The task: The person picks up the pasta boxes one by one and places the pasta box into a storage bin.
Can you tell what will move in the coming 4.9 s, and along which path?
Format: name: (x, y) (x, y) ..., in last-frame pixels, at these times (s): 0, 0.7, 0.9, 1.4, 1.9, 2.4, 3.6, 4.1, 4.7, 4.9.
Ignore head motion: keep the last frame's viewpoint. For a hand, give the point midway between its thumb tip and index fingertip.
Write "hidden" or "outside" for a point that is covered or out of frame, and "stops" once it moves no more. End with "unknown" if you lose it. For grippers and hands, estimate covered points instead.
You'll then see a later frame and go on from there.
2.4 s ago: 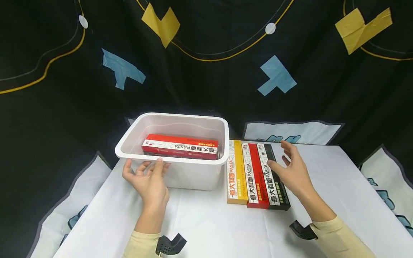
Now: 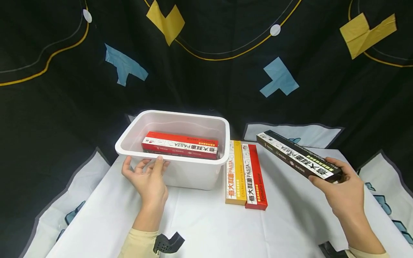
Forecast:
black pasta box: (299, 156) (267, 135) (249, 137) (209, 146) (186, 148) (182, 149) hidden hidden hidden hidden
right hand: (311, 167) (286, 147) (270, 147) (233, 146) (208, 143) (193, 145) (246, 154) (250, 187) (256, 190) (256, 190)

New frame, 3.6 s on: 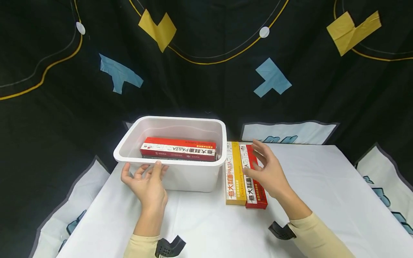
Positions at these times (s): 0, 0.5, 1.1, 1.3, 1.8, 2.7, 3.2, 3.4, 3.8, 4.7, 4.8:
red pasta box: (253, 176) (252, 173) (255, 172) (255, 172) (267, 169) (284, 159) (287, 139) (282, 134) (253, 126) (196, 138) (192, 142)
right hand: (241, 154) (248, 187) (255, 190) (254, 190) (274, 179) (298, 168) (307, 148) (304, 143) (279, 132) (220, 133) (215, 136)

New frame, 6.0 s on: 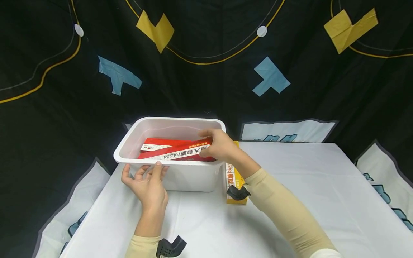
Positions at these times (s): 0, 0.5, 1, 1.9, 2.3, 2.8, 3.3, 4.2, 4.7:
yellow pasta box: (235, 174) (235, 174) (235, 174) (236, 168) (245, 164) (258, 166) (270, 166) (269, 133) (232, 129)
right hand: (193, 143) (208, 142) (233, 154) (232, 189) (248, 179) (267, 173) (282, 171) (290, 140) (257, 130)

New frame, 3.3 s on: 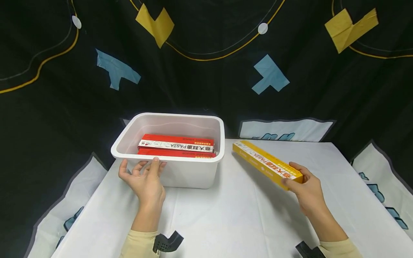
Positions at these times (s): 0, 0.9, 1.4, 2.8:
yellow pasta box: (267, 164) (268, 132) (231, 126) (172, 134)
right hand: (280, 170) (288, 139) (256, 128) (193, 130)

